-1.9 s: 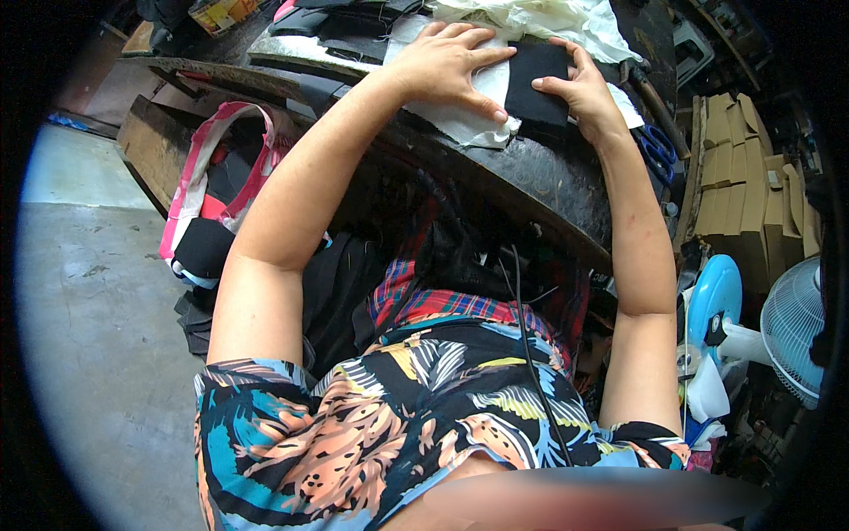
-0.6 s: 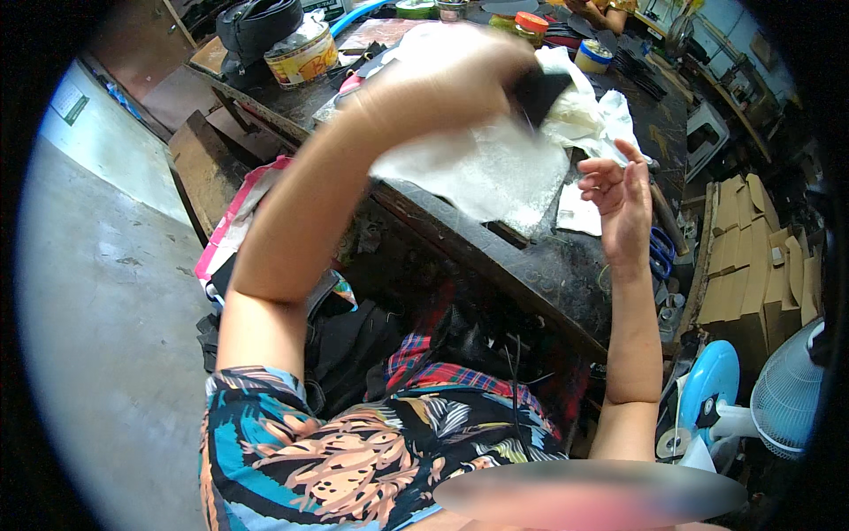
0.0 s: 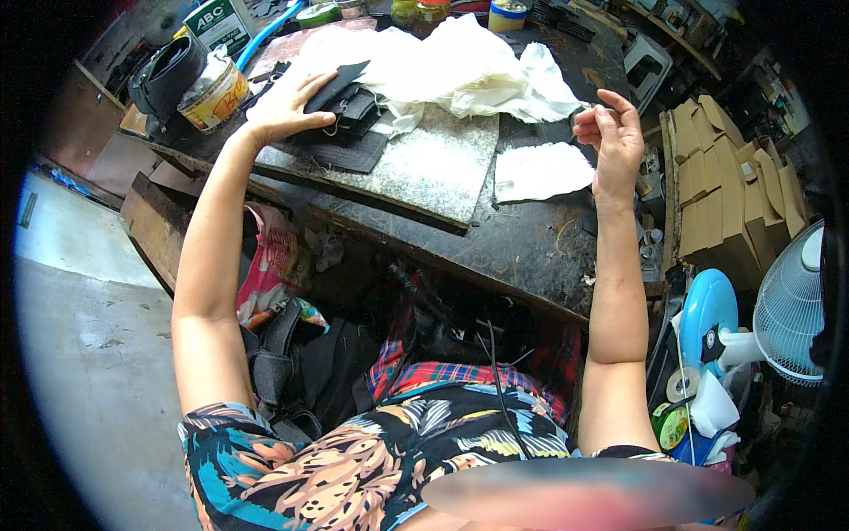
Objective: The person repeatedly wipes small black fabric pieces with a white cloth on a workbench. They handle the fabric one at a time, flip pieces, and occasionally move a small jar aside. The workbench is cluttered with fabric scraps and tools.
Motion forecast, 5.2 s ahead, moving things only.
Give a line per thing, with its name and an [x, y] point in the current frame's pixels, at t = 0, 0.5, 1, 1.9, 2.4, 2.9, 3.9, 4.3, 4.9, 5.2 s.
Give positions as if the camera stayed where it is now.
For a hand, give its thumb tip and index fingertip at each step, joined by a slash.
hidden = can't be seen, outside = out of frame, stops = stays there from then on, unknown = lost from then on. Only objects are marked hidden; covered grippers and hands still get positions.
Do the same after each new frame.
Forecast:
white cloth piece: [299, 77] [286, 103] stops
white cloth piece: [544, 82] [542, 83] [591, 68] [575, 221] [527, 186] [459, 174] [456, 151] [463, 147] [474, 143] [461, 156]
left hand: [333, 121]/[334, 73] [496, 142]/[496, 95] [496, 140]/[488, 98] [478, 126]/[476, 93] [524, 159]/[513, 130] [374, 65]/[376, 49] [430, 104]/[435, 100] [414, 150]/[404, 116] [401, 157]/[408, 132] [386, 150]/[386, 128]
right hand: [596, 106]/[594, 92] [567, 108]/[573, 91] [646, 74]/[636, 59] [700, 154]/[688, 160] [560, 94]/[551, 86] [484, 187]/[470, 159] [485, 147]/[482, 116] [505, 131]/[501, 119] [524, 120]/[513, 105] [520, 126]/[506, 113]

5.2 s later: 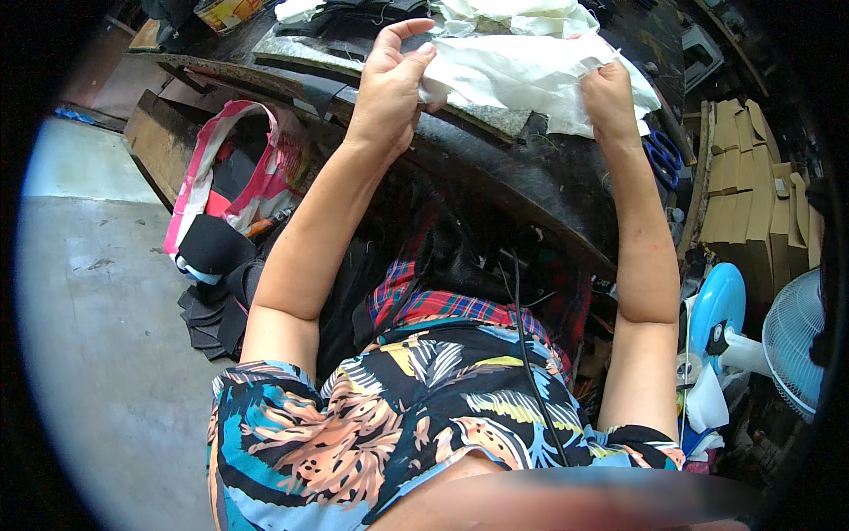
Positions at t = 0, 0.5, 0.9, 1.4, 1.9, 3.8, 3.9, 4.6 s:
white cloth piece: [511, 73] [527, 79] [554, 87] [541, 40] [488, 79] [476, 96] stops
black fabric piece: hidden hidden hidden hidden hidden [611, 43] [616, 40] [556, 55]
left hand: [431, 46]/[434, 26] [469, 90]/[450, 36] [451, 113]/[447, 61] [525, 47]/[535, 51] [436, 8]/[505, 16] [509, 100]/[504, 56] [509, 101]/[504, 58] [522, 38]/[523, 42]
right hand: [578, 60]/[564, 44] [572, 59]/[563, 44] [610, 55]/[592, 44] [555, 68]/[559, 19] [612, 42]/[555, 42] [618, 46]/[619, 34] [632, 38]/[635, 28] [615, 66]/[610, 59]

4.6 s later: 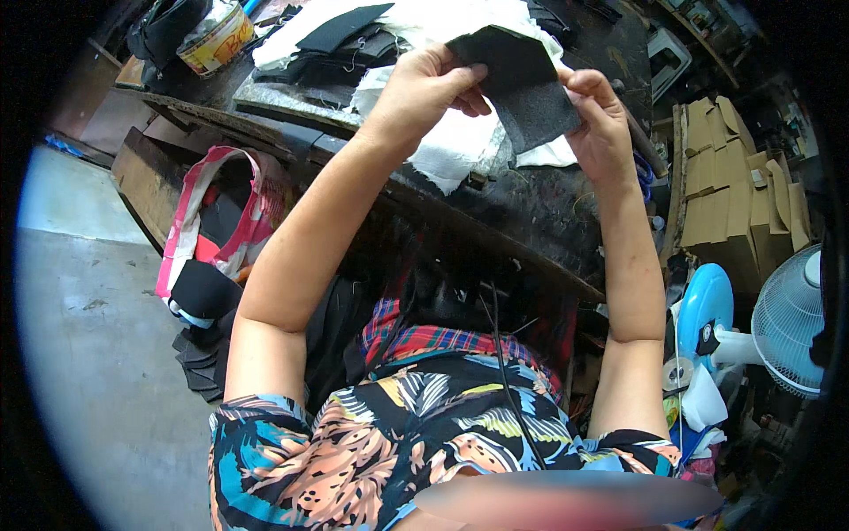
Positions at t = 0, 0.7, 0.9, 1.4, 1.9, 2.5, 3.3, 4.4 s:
white cloth piece: [448, 139] [448, 139] [439, 139] [428, 139] [424, 157] [428, 151] [425, 144] [430, 151]
black fabric piece: [520, 85] [582, 69] [584, 79] [513, 175] [503, 138] [541, 122] [515, 109] [513, 112]
left hand: [486, 73]/[488, 74] [487, 90]/[506, 67] [473, 143]/[494, 89] [473, 141]/[471, 73] [472, 133]/[463, 69] [476, 154]/[490, 74] [477, 161]/[481, 51] [477, 162]/[483, 75]
right hand: [578, 88]/[572, 82] [590, 81]/[588, 70] [610, 83]/[603, 72] [520, 156]/[499, 138] [520, 114]/[507, 94] [553, 100]/[545, 86] [518, 91]/[517, 79] [513, 95]/[515, 82]

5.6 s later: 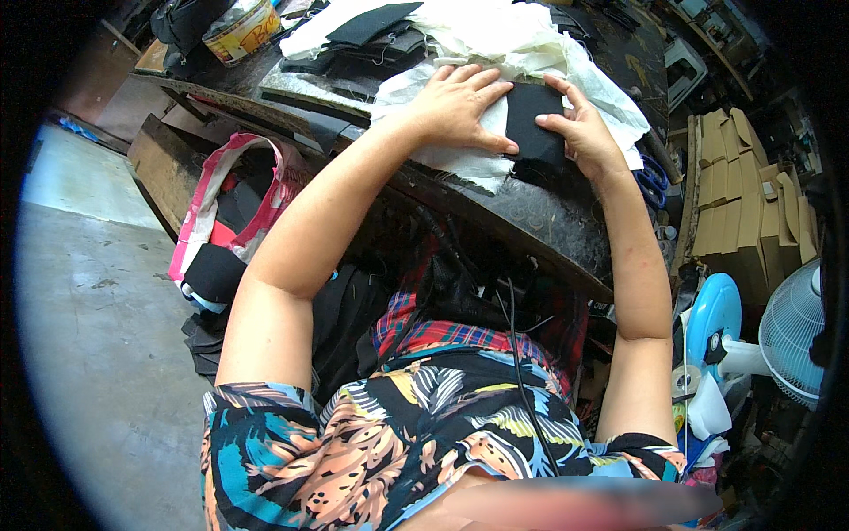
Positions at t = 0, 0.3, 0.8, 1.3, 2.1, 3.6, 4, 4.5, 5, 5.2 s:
white cloth piece: [454, 149] [458, 142] [444, 122] [375, 72] [312, 37] stops
black fabric piece: [535, 127] [540, 118] [544, 33] [454, 20] [377, 22] stops
black fabric piece: hidden hidden hidden hidden hidden [546, 104] [561, 171] [673, 137] [596, 130] [600, 127]
white cloth piece: [610, 101] [610, 101] [610, 101] [610, 101] [610, 101] [610, 101] [610, 101] [616, 125] [561, 60] [547, 57]
left hand: [506, 151]/[505, 82] [509, 143]/[508, 72] [478, 37]/[497, 16] outside [501, 95]/[493, 57] [509, 81]/[504, 81] [516, 126]/[531, 119] [585, 134]/[599, 119] [535, 14]/[539, 13] outside
right hand: [539, 122]/[544, 78] [554, 115]/[545, 83] [613, 85]/[600, 55] [606, 85]/[601, 63] [602, 20]/[604, 12] [591, 99]/[574, 87] [577, 114]/[544, 90] [695, 134]/[684, 122] [619, 112]/[598, 100] [627, 111]/[606, 98]

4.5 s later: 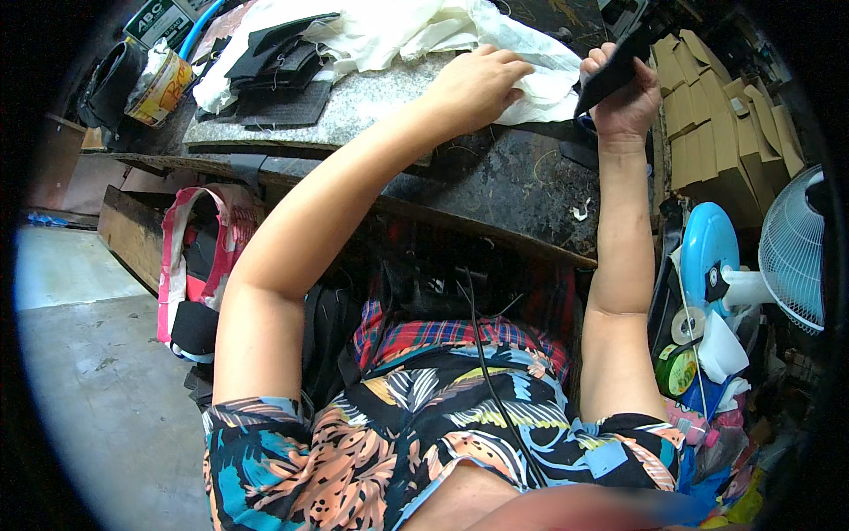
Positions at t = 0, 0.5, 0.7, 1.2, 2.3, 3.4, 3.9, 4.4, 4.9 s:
black fabric piece: [613, 69] [526, 83] [530, 80] [482, 108] [501, 130] hidden [456, 139] stops
white cloth piece: [541, 73] [465, 22] [444, 24] [420, 82] [414, 108] [374, 88] [418, 95] [398, 91] [385, 90]
left hand: [516, 91]/[528, 72] outside outside [390, 44]/[394, 23] [357, 133]/[376, 112] [356, 131]/[329, 60] [373, 101]/[373, 66] [319, 78]/[340, 83] [321, 51]/[319, 55]
right hand: [638, 61]/[622, 51] [548, 59]/[524, 51] [558, 54]/[532, 47] [520, 77]/[466, 66] [512, 76]/[509, 57] [413, 144]/[401, 68] [448, 59]/[421, 50] [482, 42]/[472, 48] [479, 49]/[478, 57]

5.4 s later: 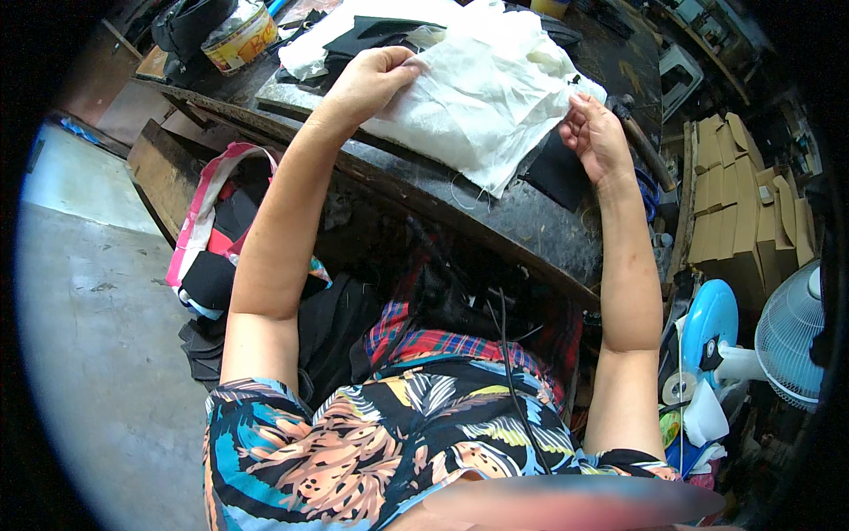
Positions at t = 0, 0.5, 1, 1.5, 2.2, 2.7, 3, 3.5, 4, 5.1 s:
white cloth piece: [471, 113] [482, 49] [476, 120] [482, 126] [492, 139] [530, 88] [483, 80] [454, 110] [474, 104] [439, 101]
left hand: [417, 68]/[421, 69] [424, 16]/outside [428, 135]/[428, 123] [487, 176]/[502, 125] [489, 141]/[504, 106] [503, 24]/[506, 26] [456, 92]/[441, 68] [434, 124]/[455, 96] [482, 164]/[485, 116] [517, 158]/[517, 137]
right hand: [571, 96]/[567, 97] [615, 90]/[612, 83] [564, 110]/[556, 106] [545, 119]/[550, 121] [530, 127]/[537, 125] [590, 91]/[609, 67] [487, 139]/[482, 102] [488, 151]/[470, 136] [569, 155]/[573, 143] [603, 152]/[603, 135]

